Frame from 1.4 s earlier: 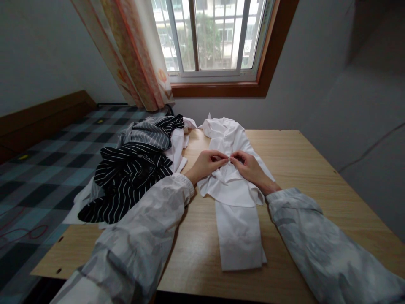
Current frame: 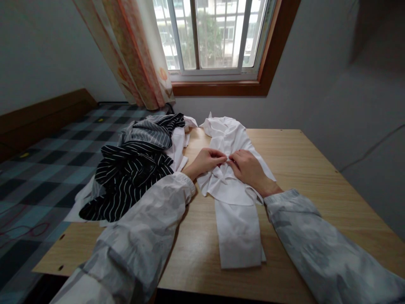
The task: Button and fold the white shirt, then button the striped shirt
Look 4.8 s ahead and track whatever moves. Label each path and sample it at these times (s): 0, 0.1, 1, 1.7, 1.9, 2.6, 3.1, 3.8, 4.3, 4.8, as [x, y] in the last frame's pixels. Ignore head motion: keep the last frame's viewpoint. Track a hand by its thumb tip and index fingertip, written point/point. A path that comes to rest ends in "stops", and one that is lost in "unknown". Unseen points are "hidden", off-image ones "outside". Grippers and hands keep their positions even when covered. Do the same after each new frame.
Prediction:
left hand: [227, 160]/[226, 162] [227, 160]/[227, 162] [227, 157]/[224, 159] [232, 157]/[227, 161] [232, 156]/[226, 160] [232, 157]/[227, 161] [219, 151]/[215, 149] [207, 161]/[204, 161] [205, 158]/[200, 156] [204, 165]/[202, 162]
right hand: [228, 161]/[229, 164] [228, 161]/[229, 164] [231, 162]/[230, 166] [230, 161]/[230, 166] [230, 160]/[231, 166] [229, 160]/[231, 164] [240, 153]/[242, 151] [253, 158]/[254, 159] [258, 160]/[259, 159] [254, 158]/[255, 159]

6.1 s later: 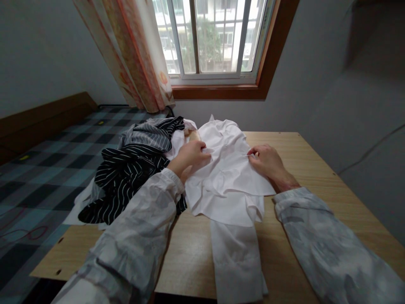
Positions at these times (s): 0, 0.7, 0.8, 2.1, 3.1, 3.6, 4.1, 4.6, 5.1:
left hand: [208, 156]/[205, 156] [222, 159]/[221, 153] [221, 158]/[221, 152] [219, 156]/[218, 148] [217, 153]/[216, 154] [209, 154]/[209, 154] [217, 158]/[226, 151] [216, 160]/[224, 155] [216, 162]/[222, 157]
right hand: [251, 157]/[247, 157] [250, 159]/[249, 159] [250, 160]/[249, 159] [249, 160]/[249, 159] [251, 160]/[252, 160] [255, 157]/[257, 158] [254, 159]/[256, 160] [252, 156]/[251, 153] [245, 156]/[246, 145]

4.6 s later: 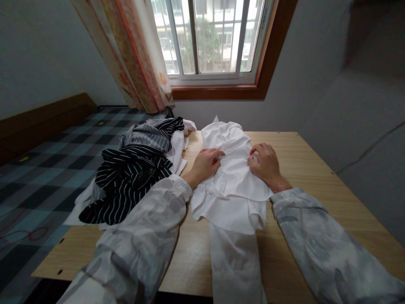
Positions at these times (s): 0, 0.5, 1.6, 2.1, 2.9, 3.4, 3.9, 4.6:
right hand: [251, 157]/[250, 155] [245, 158]/[245, 148] stops

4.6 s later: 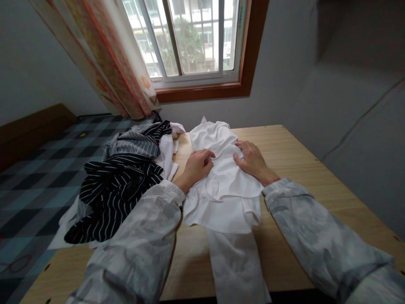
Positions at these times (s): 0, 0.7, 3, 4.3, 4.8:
white button-up shirt: [223, 177] [225, 178] [217, 199] [221, 203] [220, 206]
left hand: [209, 164]/[215, 159] [208, 164]/[214, 159] [193, 143]/[190, 148] [196, 157]/[196, 157] [202, 158]/[194, 153]

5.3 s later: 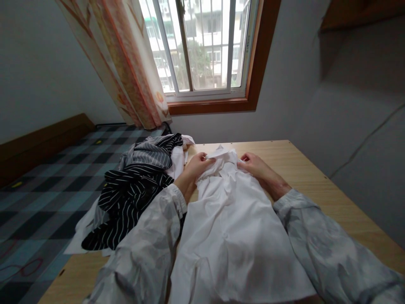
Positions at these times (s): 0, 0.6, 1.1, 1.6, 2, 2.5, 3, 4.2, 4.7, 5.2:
white button-up shirt: [228, 222] [230, 227] [230, 228] [227, 223] [226, 220] [223, 211] [232, 205] [230, 194] [233, 188] [236, 188]
left hand: [216, 160]/[210, 160] [216, 165]/[207, 162] [209, 159]/[204, 160] [210, 159]/[200, 162] [200, 164]/[198, 162] [196, 149]/[193, 156] [197, 162]/[195, 162] [196, 164]/[195, 161] [189, 157]/[189, 154] [219, 165]/[214, 157]

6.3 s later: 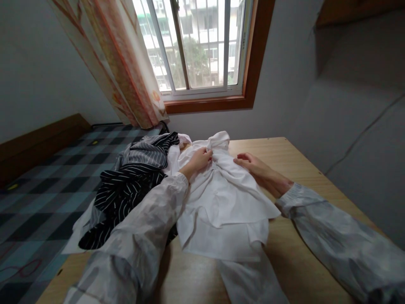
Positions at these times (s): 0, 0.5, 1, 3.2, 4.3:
white button-up shirt: [224, 192] [224, 192] [234, 201] [226, 196] [220, 178]
left hand: [213, 152]/[213, 157] [212, 156]/[212, 158] [227, 155]/[223, 159] [221, 163]/[225, 153] [197, 156]/[192, 150]
right hand: [233, 161]/[235, 158] [232, 163]/[232, 157] [244, 152]/[247, 141] [226, 157]/[227, 155] [250, 148]/[251, 149]

